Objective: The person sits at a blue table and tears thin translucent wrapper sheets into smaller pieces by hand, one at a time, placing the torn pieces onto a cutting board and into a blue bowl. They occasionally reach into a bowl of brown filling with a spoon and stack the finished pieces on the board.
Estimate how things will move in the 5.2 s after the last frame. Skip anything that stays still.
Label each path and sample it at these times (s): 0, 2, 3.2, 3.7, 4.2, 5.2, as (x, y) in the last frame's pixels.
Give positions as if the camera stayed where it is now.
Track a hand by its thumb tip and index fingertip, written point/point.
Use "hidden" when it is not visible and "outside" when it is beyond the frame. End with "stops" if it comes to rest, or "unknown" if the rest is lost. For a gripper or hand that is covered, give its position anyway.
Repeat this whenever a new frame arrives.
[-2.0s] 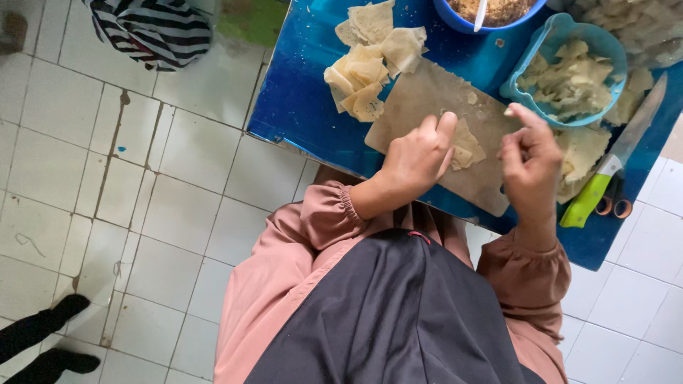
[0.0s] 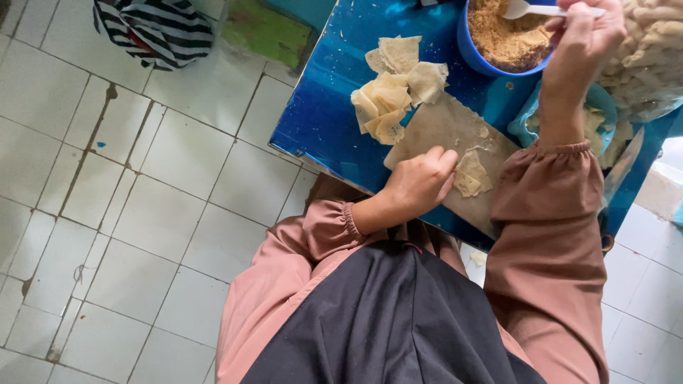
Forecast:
thin pastry wrapper: (471, 174) (465, 173) (462, 170) (465, 170) (462, 166) (465, 154)
left hand: (454, 175)/(447, 167) (449, 176)/(453, 173) (441, 190)/(451, 179) (454, 175)/(449, 167) (447, 171)/(447, 167) (456, 147)/(471, 131)

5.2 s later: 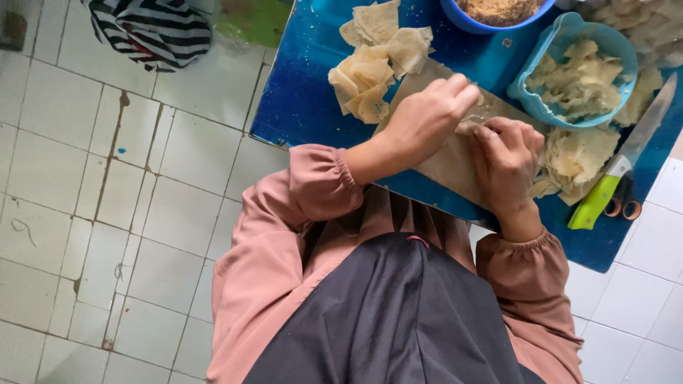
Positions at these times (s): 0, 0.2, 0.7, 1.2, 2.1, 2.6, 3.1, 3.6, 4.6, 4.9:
thin pastry wrapper: (470, 125) (469, 120) (468, 108) hidden hidden hidden hidden hidden hidden hidden
bunch of pastry wrappers: (579, 153) (579, 153) (579, 153) (579, 153) (616, 150) (530, 147) (502, 161) (466, 126) (454, 135) (434, 134)
left hand: (460, 118)/(474, 99) (458, 142)/(494, 110) (415, 129)/(420, 79) (411, 135)/(410, 88) (443, 165)/(455, 144) (521, 135)/(535, 139) (475, 130)/(501, 123) (441, 89)/(450, 55) (455, 108)/(474, 112) (443, 119)/(456, 106)
right hand: (473, 137)/(476, 132) (481, 133)/(482, 128) (469, 113)/(477, 107) (633, 101)/(644, 94) (642, 155)/(643, 147) (515, 175)/(528, 164) (566, 169)/(561, 159) (498, 110)/(493, 111) (463, 145)/(469, 134) (491, 139)/(496, 126)

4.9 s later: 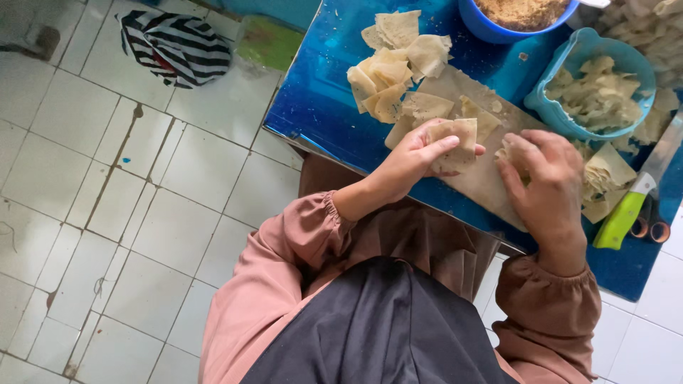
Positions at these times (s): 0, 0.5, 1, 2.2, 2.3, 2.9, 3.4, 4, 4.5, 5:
bunch of pastry wrappers: (452, 143) (461, 150) (464, 144) (460, 143) (475, 138) (506, 186) hidden hidden hidden hidden
layered pastry wrapper piece: (479, 117) (479, 117) (543, 140) (541, 150) stops
left hand: (456, 140)/(469, 129) (456, 146)/(455, 137) (455, 146)/(459, 133) (464, 132)/(462, 119) (464, 142)/(465, 123) (400, 121)/(422, 89) (448, 193)/(462, 182) (446, 205)/(457, 172) (441, 163)/(439, 159) (437, 153)/(435, 146)
right hand: (504, 162)/(511, 149) (513, 168)/(525, 153) (566, 170)/(557, 159) (467, 145)/(470, 119) (471, 153)/(472, 138) (526, 194)/(514, 182) (452, 198)/(451, 191) (442, 209)/(455, 179) (468, 177)/(479, 165) (546, 137)/(547, 134)

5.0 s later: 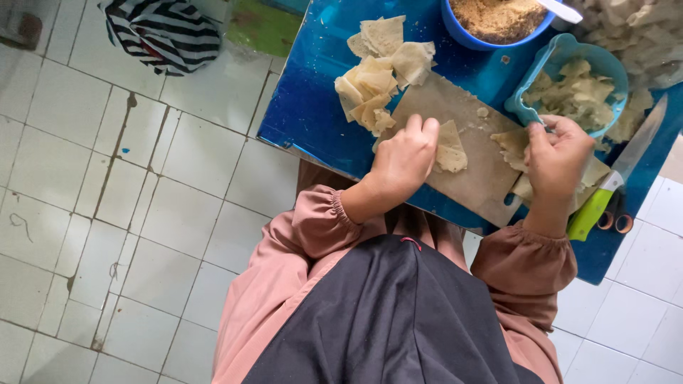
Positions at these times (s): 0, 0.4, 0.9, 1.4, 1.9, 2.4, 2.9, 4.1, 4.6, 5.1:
white plastic spoon: (557, 9) (557, 9) (557, 9) (557, 9) (557, 9) (557, 9) (557, 9) (505, 148) (469, 155) (483, 24)
left hand: (427, 141)/(425, 134) (436, 146)/(418, 138) (444, 137)/(443, 122) (446, 136)/(433, 127) (446, 139)/(433, 131) (440, 143)/(431, 136) (440, 143)/(431, 136) (438, 140)/(430, 137) (441, 143)/(437, 141) (441, 149)/(445, 142)
right hand: (532, 122)/(534, 119) (556, 137)/(591, 121) (554, 132)/(548, 132) (542, 135)/(540, 116) (494, 151)/(476, 119) (502, 158)/(484, 126) (546, 88)/(564, 65) (572, 153)/(547, 150) (493, 181)/(494, 176) (513, 92)/(530, 74)

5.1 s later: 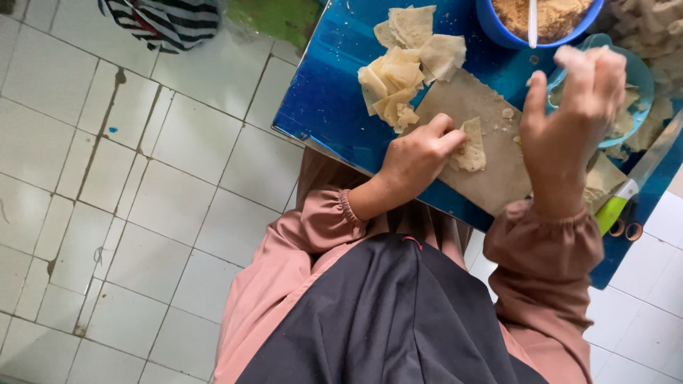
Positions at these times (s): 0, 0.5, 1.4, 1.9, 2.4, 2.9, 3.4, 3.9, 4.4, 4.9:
thin pastry wrapper: (470, 146) (469, 150) (464, 142) (466, 138) (467, 136) (471, 138) (490, 126) (614, 62) hidden hidden
left hand: (452, 147)/(457, 141) (455, 153)/(452, 147) (440, 163)/(444, 153) (442, 149)/(446, 145) (459, 135)/(457, 121) (461, 132)/(466, 122) (456, 136)/(477, 108) (426, 132)/(417, 79) (417, 136)/(413, 90) (428, 145)/(435, 121)
right hand: (532, 93)/(552, 76) (495, 152)/(500, 146) (464, 159)/(469, 156) (462, 153)/(468, 153) (468, 151)/(470, 146) (470, 148)/(478, 140) (473, 143)/(479, 126) (599, 89)/(614, 79) (658, 93)/(669, 87) (515, 157)/(520, 156)

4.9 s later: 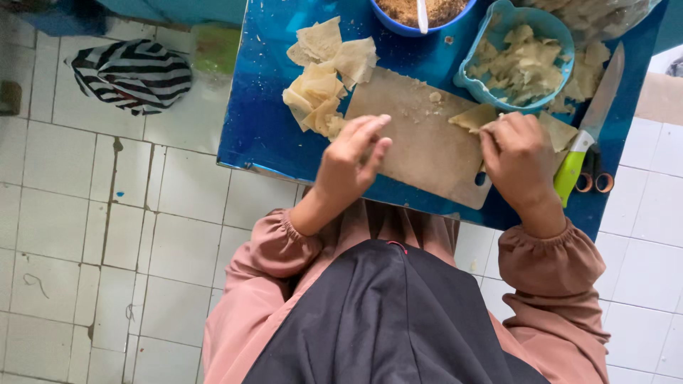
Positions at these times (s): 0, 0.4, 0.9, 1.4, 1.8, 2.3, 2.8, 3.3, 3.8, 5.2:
layered pastry wrapper piece: (473, 119) (439, 158) (454, 185) (595, 156) (586, 135) (488, 179) (476, 164) (429, 159) (430, 163) (447, 190)
left hand: (387, 143)/(388, 119) (435, 150)/(452, 141) (450, 157)/(448, 149) (478, 140)/(494, 119) (514, 134)/(526, 120) (327, 20)/(326, 11) (377, 10)/(376, 7) (441, 153)/(459, 117) (431, 148)/(439, 135) (440, 180)/(448, 177)
right hand: (480, 134)/(485, 132) (464, 165)/(467, 149) (486, 156)/(490, 146) (615, 147)/(616, 139) (596, 125)/(622, 92) (502, 154)/(497, 144) (490, 144)/(489, 125) (460, 149)/(470, 117) (451, 161)/(463, 144) (477, 183)/(469, 165)

